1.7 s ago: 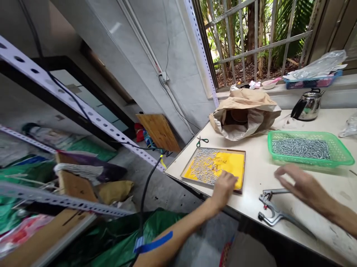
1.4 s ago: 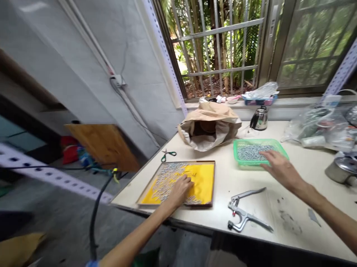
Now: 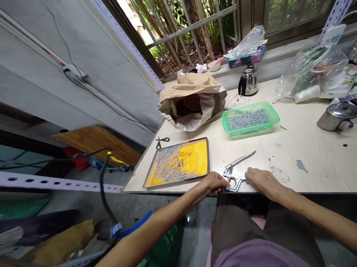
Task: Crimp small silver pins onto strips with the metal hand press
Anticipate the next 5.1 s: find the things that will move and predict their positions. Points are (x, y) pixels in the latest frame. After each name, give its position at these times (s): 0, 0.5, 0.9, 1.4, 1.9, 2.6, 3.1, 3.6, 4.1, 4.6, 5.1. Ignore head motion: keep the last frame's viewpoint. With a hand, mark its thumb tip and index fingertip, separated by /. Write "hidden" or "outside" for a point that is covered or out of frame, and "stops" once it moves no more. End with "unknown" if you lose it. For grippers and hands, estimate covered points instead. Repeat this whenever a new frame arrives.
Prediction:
metal hand press pliers: (237, 177) (237, 177) (243, 174) (250, 174) (238, 168) (238, 172) (237, 173) (238, 174) (236, 175) stops
left hand: (233, 185)/(226, 187) (233, 184)/(226, 188) (244, 182)/(242, 169) (251, 179)/(247, 171) (254, 180)/(255, 170) (268, 195)/(265, 178) (218, 166)/(222, 165) (182, 164)/(185, 168) (225, 176)/(226, 177) (229, 180)/(229, 184) (230, 183)/(223, 188)
right hand: (249, 179)/(248, 181) (250, 181)/(243, 159) (251, 182)/(246, 166) (257, 175)/(255, 173) (258, 171)/(252, 159) (226, 177)/(229, 180) (235, 122)/(231, 121) (246, 177)/(244, 175) (253, 176)/(251, 183) (254, 178)/(251, 184) (248, 182)/(245, 169)

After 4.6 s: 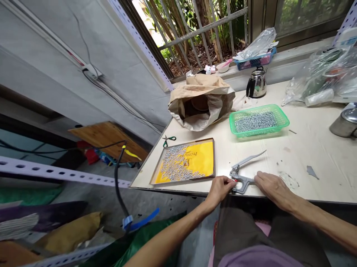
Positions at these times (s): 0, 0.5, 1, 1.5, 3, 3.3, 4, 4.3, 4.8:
metal hand press pliers: (244, 179) (243, 179) (243, 178) (255, 177) (243, 176) (242, 174) (245, 176) (244, 176) (244, 179)
left hand: (235, 182)/(234, 186) (236, 185)/(229, 190) (234, 185)/(229, 192) (258, 186)/(259, 167) (270, 195)/(271, 185) unknown
right hand: (261, 182)/(258, 188) (255, 185)/(252, 172) (257, 184)/(253, 164) (262, 187)/(256, 167) (235, 175)/(234, 179) (226, 167)/(224, 172) (255, 176)/(254, 177) (255, 178)/(255, 183) (260, 182)/(256, 187)

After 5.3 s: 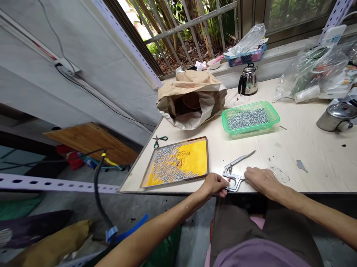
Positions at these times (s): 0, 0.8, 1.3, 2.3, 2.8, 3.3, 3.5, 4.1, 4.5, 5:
metal hand press pliers: (237, 177) (236, 174) (246, 169) (235, 172) (236, 172) (237, 172) (234, 174) (233, 173) (234, 175) (236, 175)
left hand: (234, 183)/(227, 187) (231, 182)/(225, 188) (249, 181)/(247, 161) (260, 188)/(262, 182) (262, 192)/(263, 184) (237, 175)/(238, 170) (188, 158)/(190, 160) (186, 160)/(189, 162) (226, 178)/(226, 181) (228, 180)/(227, 185)
right hand: (248, 179)/(247, 179) (250, 178)/(245, 162) (255, 181)/(249, 164) (254, 158)/(252, 157) (225, 173)/(228, 176) (229, 134)/(226, 138) (246, 125)/(241, 123) (243, 174)/(243, 178) (248, 173)/(245, 178) (247, 173)/(247, 181)

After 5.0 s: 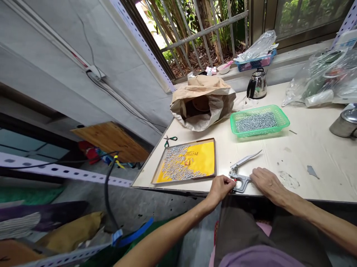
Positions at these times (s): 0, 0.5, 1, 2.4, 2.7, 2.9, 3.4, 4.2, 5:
left hand: (234, 182)/(234, 187) (233, 185)/(230, 191) (234, 183)/(231, 187) (265, 189)/(267, 179) (271, 196)/(270, 184) (272, 198)/(270, 183) (255, 183)/(255, 177) (192, 157)/(195, 158) (235, 181)/(235, 184)
right hand: (254, 176)/(254, 184) (253, 183)/(247, 162) (256, 181)/(248, 164) (262, 174)/(259, 164) (255, 155)/(254, 157) (239, 175)/(237, 176) (231, 144)/(228, 145) (250, 176)/(248, 176) (257, 177)/(255, 184)

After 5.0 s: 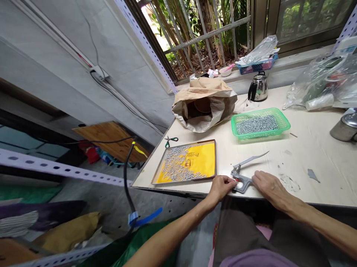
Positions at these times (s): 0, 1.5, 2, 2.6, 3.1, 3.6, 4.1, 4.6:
metal hand press pliers: (244, 179) (256, 176) (257, 174) (244, 175) (244, 175) (241, 178) (245, 175) (245, 178)
left hand: (235, 183)/(235, 186) (258, 188)/(258, 167) (263, 176)/(259, 174) (272, 195)/(273, 185) (246, 191)/(247, 185) (186, 161)/(187, 163) (218, 170)/(220, 171) (234, 182)/(234, 184)
right hand: (257, 179)/(256, 187) (264, 185)/(259, 170) (261, 172)/(263, 175) (257, 157)/(258, 160) (231, 172)/(232, 178) (258, 144)/(255, 140) (260, 178)/(260, 184) (263, 180)/(259, 188)

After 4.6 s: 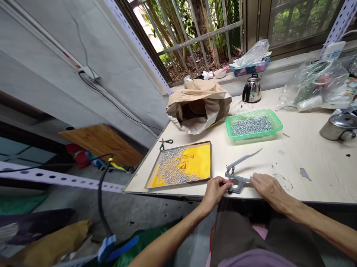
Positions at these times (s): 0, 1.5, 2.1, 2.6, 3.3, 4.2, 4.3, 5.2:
metal hand press pliers: (239, 179) (240, 182) (241, 183) (241, 181) (241, 181) (241, 181) (242, 181) (254, 175)
left hand: (230, 183)/(230, 185) (226, 188)/(227, 190) (231, 188)/(230, 192) (233, 189)/(229, 193) (233, 188)/(229, 192) (233, 187)/(228, 192) (233, 185)/(230, 188) (256, 178)/(252, 178)
right hand: (257, 180)/(254, 188) (259, 183)/(255, 191) (260, 184)/(256, 192) (254, 184)/(253, 188) (255, 188)/(250, 167) (254, 186)/(253, 174) (254, 185)/(253, 175) (260, 176)/(261, 180)

